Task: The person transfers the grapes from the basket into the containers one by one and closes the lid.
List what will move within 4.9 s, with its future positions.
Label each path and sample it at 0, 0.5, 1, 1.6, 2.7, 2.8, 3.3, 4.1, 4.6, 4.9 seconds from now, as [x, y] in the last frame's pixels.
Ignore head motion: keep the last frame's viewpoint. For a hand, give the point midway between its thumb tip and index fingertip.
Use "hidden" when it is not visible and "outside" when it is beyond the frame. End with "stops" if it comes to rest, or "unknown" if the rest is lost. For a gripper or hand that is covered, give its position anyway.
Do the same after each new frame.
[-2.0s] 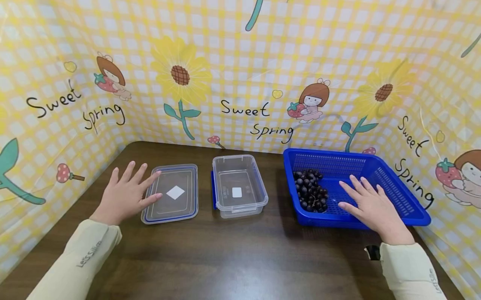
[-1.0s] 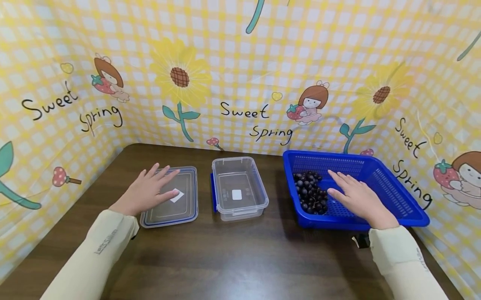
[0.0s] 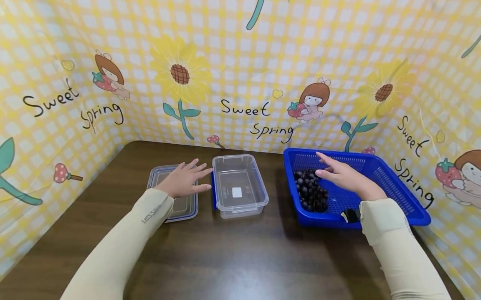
right hand: [306, 162] [301, 167] [301, 172] [295, 179] [287, 179] [287, 179] [285, 180] [287, 184] [291, 181] [291, 177]

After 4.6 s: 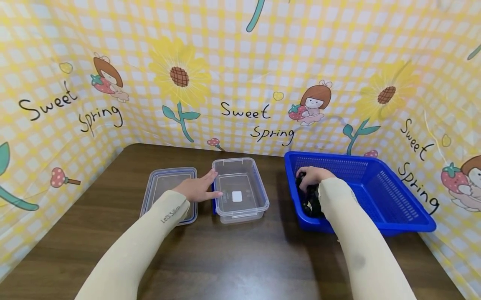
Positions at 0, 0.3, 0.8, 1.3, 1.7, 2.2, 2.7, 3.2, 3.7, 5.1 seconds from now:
bunch of dark grapes: [304, 182] [307, 179] [309, 172] [309, 166] [309, 161] [310, 153] [304, 148] [295, 147] [278, 152] [239, 159]
right hand: [292, 185] [292, 181] [297, 170] [299, 162] [300, 157] [301, 150] [296, 146] [286, 145] [271, 148] [229, 158]

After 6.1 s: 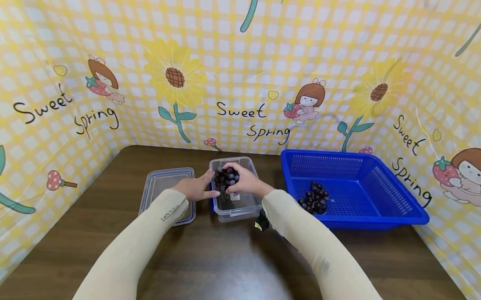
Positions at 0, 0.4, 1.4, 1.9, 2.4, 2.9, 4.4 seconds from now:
bunch of dark grapes: [227, 178] [226, 183] [225, 189] stops
right hand: [217, 179] [216, 184] [215, 194] [217, 191] [218, 191] [229, 181] [303, 164]

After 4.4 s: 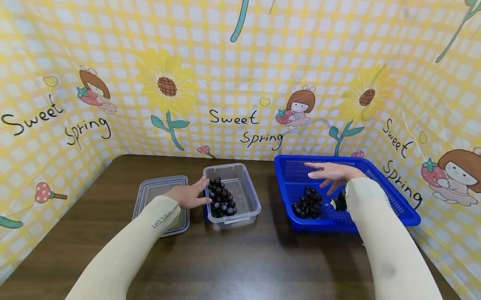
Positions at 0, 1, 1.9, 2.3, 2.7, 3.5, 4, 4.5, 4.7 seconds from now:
bunch of dark grapes: [308, 204] [308, 204] [306, 206] [305, 206] [304, 208] [304, 208] [304, 207] [302, 201] [301, 197]
right hand: [296, 169] [292, 184] [289, 202] [289, 204] [289, 206] [289, 203] [287, 203] [286, 191] [286, 187]

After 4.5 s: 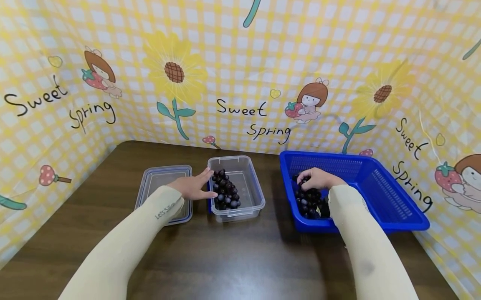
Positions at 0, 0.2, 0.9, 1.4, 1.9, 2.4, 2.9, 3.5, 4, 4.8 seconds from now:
bunch of dark grapes: [309, 199] [308, 195] [307, 184] [309, 172] [306, 165] [294, 164] [281, 165] [266, 166] [255, 167] [247, 177]
right hand: [291, 187] [292, 184] [294, 168] [299, 157] [297, 148] [284, 146] [270, 147] [256, 148] [245, 151] [234, 161]

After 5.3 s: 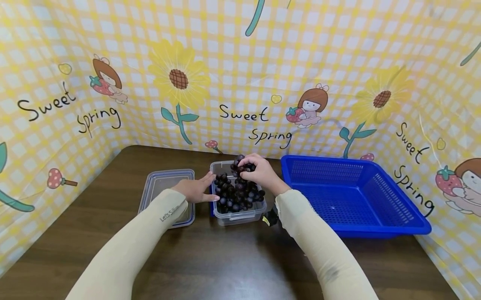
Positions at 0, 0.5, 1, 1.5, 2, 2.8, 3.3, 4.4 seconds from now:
left hand: [210, 186] [211, 186] [210, 185] [210, 185] [210, 185] [211, 186] [210, 186] [141, 196]
right hand: [231, 170] [227, 176] [226, 173] [227, 167] [238, 177] [243, 190] [234, 183] [191, 198]

